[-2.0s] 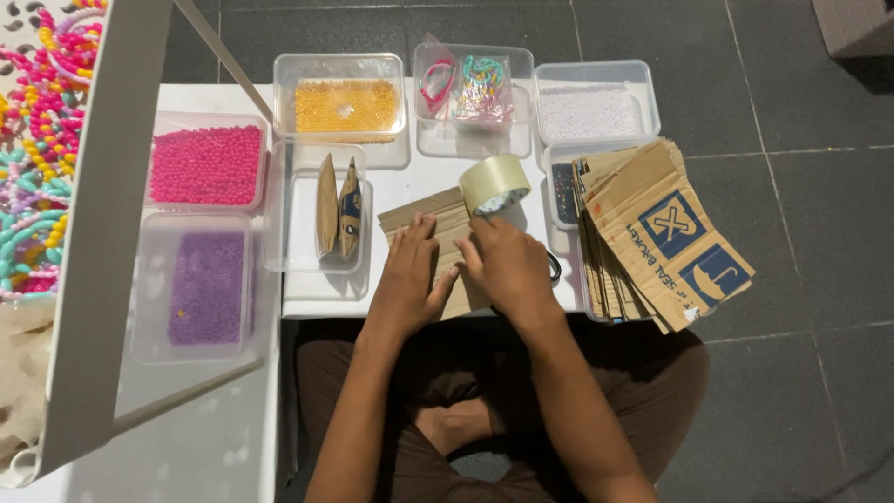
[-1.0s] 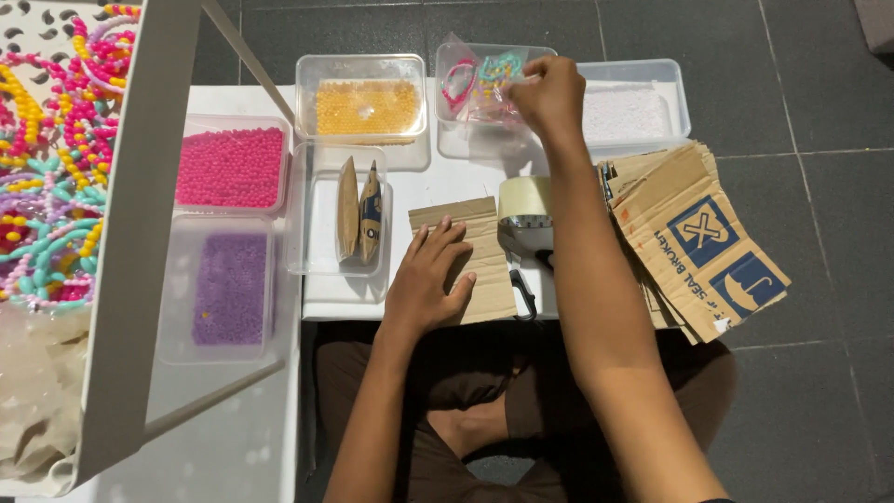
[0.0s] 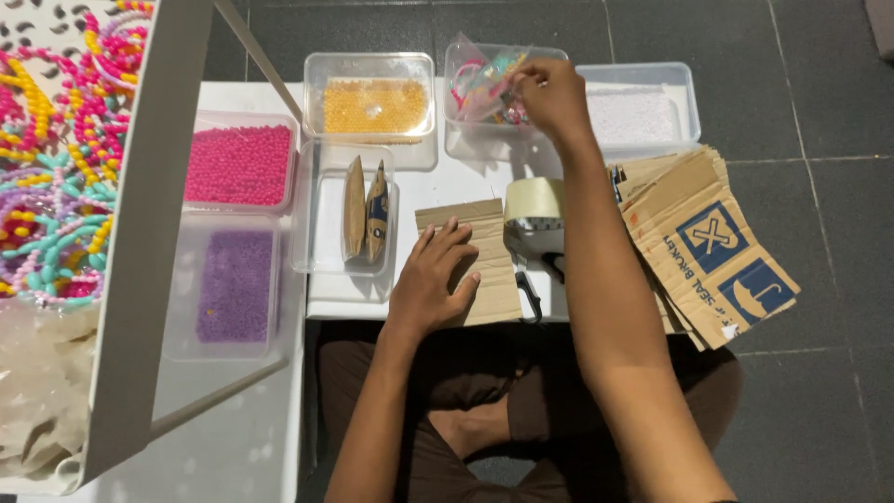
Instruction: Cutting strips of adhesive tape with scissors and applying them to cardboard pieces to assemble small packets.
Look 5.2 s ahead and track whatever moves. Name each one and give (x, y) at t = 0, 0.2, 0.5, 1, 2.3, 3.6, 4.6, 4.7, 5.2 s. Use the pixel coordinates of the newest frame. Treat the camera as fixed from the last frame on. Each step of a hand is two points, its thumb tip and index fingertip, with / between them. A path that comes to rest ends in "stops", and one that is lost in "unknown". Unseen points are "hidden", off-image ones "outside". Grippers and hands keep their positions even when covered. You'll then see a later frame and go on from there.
plain brown cardboard piece: (469, 264) (469, 264) (468, 263) (468, 264) (467, 264) (475, 279) (486, 305) stops
clear bag of colorful bead bracelets: (500, 89) (511, 92) (507, 88) (508, 89) (528, 92) (484, 256) (490, 266) stops
left hand: (476, 275)/(473, 256) (476, 275)/(473, 255) (474, 274)/(473, 254) (474, 273)/(472, 257) (471, 273)/(471, 258) (446, 282)/(427, 228) (454, 271)/(452, 242) (469, 282)/(455, 243) (468, 282)/(450, 232)
right hand: (520, 81)/(512, 81) (531, 116)/(529, 102) (528, 112)/(534, 106) (516, 109)/(532, 104) (536, 108)/(561, 60) (493, 267)/(511, 248) (514, 263)/(537, 264) (516, 259)/(539, 265) (504, 274)/(521, 257)

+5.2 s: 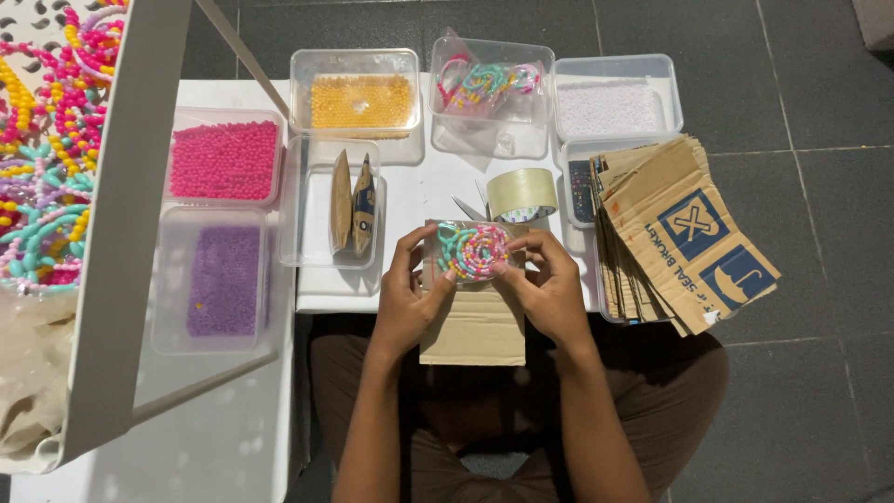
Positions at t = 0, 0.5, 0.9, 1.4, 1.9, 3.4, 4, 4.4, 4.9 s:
plain brown cardboard piece: (474, 295) (478, 294) (478, 295) (478, 293) (478, 290) (481, 309) (485, 292) (479, 291) (474, 264)
clear bag of colorful bead bracelets: (471, 251) (475, 252) (479, 254) (483, 256) (482, 255) (491, 280) (494, 306) hidden hidden
left hand: (452, 272)/(434, 224) (459, 279)/(430, 219) (459, 277)/(439, 224) (440, 259)/(430, 249) (453, 264)/(457, 254) (454, 279)/(451, 264) (456, 282)/(457, 247) (471, 314)/(455, 250) (472, 278)/(437, 232)
right hand: (488, 264)/(505, 248) (495, 262)/(508, 253) (502, 268)/(537, 221) (497, 274)/(521, 232) (492, 269)/(519, 236) (509, 292)/(523, 277) (504, 289)/(513, 303) (508, 327)/(513, 308) (489, 285)/(498, 247)

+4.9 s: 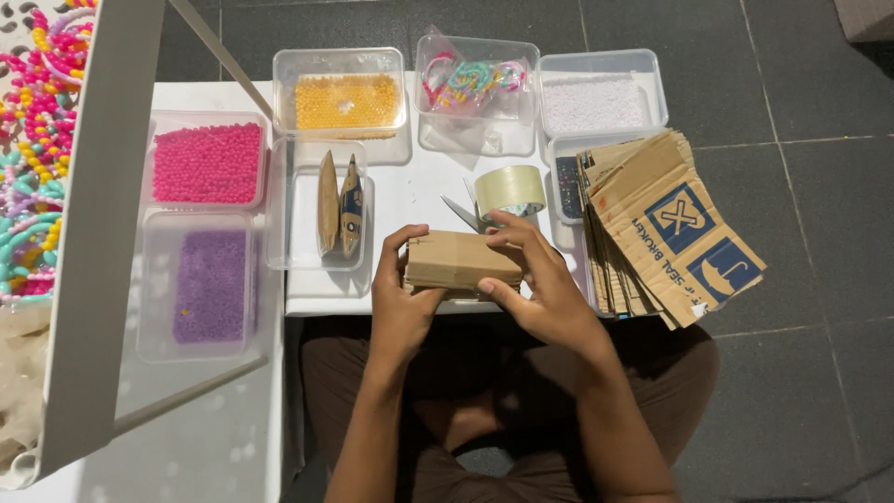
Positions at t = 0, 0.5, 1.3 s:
left hand: (462, 277)/(425, 231) (452, 284)/(419, 222) (453, 298)/(437, 257)
right hand: (479, 284)/(488, 245) (486, 293)/(479, 256) (532, 317)/(481, 259)

